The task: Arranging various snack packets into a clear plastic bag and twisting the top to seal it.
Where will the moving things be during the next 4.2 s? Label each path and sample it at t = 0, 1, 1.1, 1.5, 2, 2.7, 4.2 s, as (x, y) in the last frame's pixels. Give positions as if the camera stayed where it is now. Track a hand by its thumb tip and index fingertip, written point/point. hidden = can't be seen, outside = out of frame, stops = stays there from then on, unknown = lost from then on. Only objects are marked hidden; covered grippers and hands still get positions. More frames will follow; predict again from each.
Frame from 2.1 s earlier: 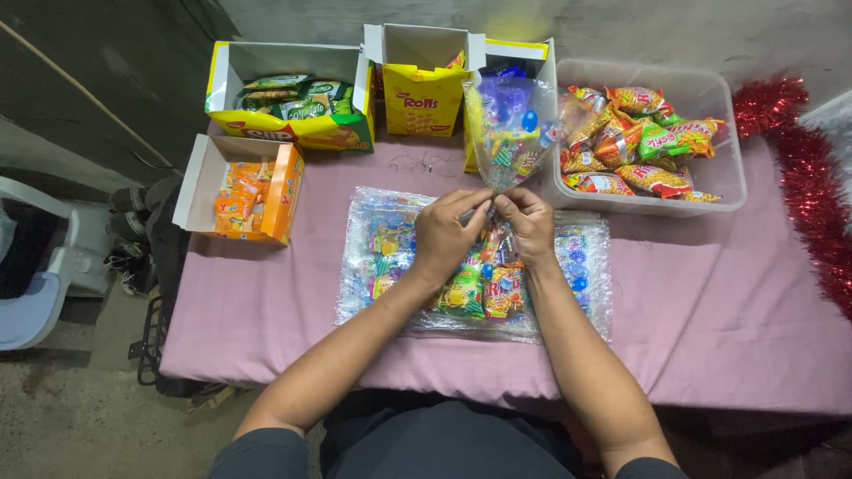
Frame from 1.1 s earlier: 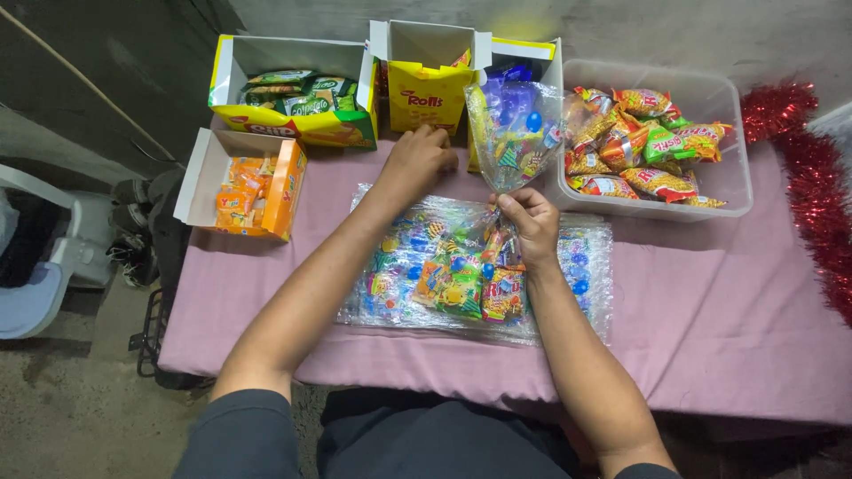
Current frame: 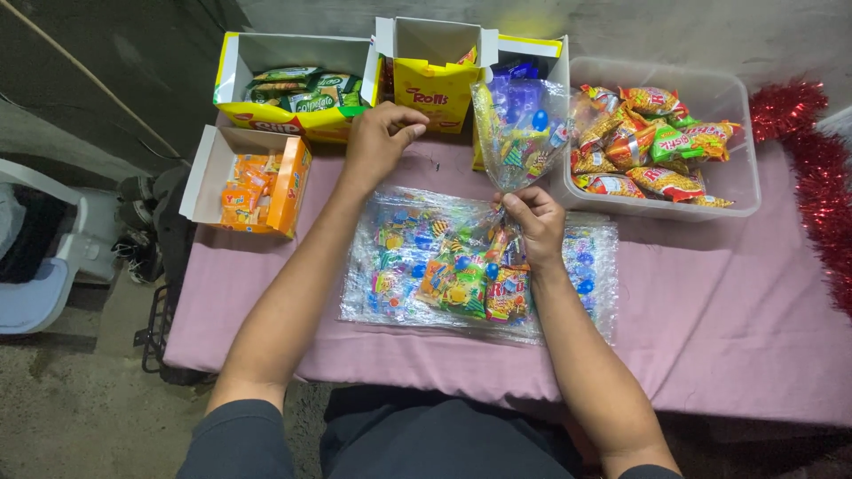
left hand: (423, 129)/(427, 120) (398, 138)/(402, 136) (396, 143)/(400, 138) (395, 145)/(395, 129) (428, 171)/(424, 168) (425, 163)/(420, 164) (462, 167)/(456, 167)

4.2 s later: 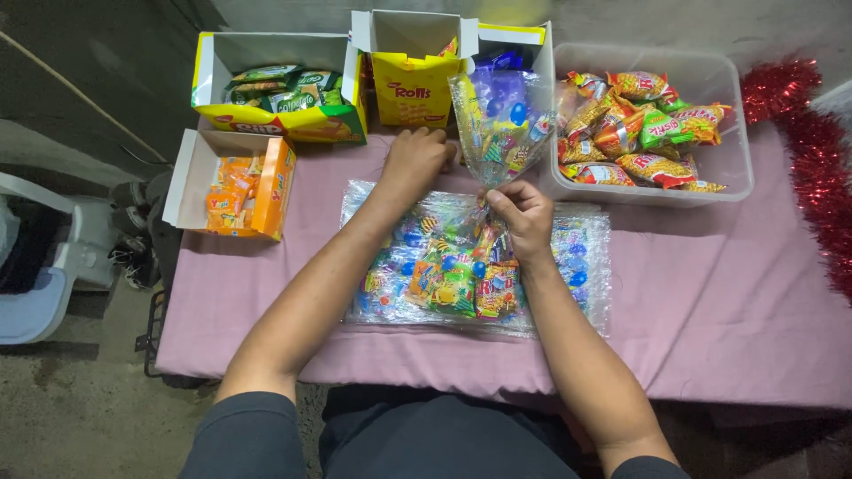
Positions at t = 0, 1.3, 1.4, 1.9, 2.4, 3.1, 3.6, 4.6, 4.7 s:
left hand: (450, 161)/(443, 161) (471, 175)/(469, 174) (470, 179)/(468, 177) (475, 184)/(474, 186) (480, 192)/(478, 188) stops

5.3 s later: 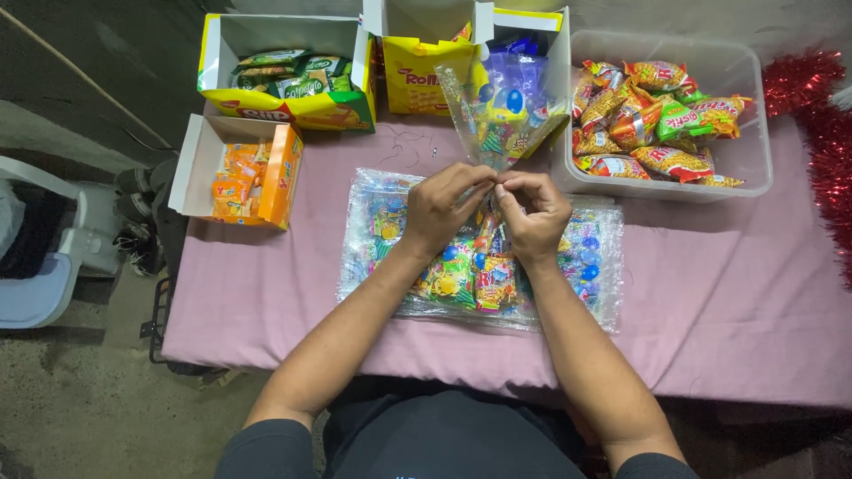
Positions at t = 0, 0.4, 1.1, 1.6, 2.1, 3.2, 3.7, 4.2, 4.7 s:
left hand: (489, 184)/(497, 175) (489, 182)/(501, 172) (487, 187)/(491, 181) (489, 188)/(489, 184) (481, 184)/(480, 180) (482, 187)/(484, 186) (481, 188)/(481, 184) (474, 179)/(474, 171) (459, 83)/(446, 53)

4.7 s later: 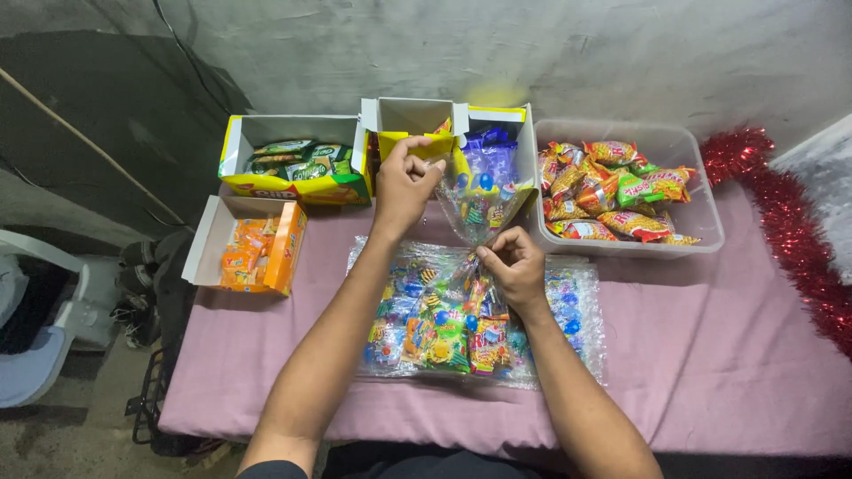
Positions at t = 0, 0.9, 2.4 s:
left hand: (441, 165)/(430, 142) (471, 264)/(473, 249) (472, 250)/(472, 249)

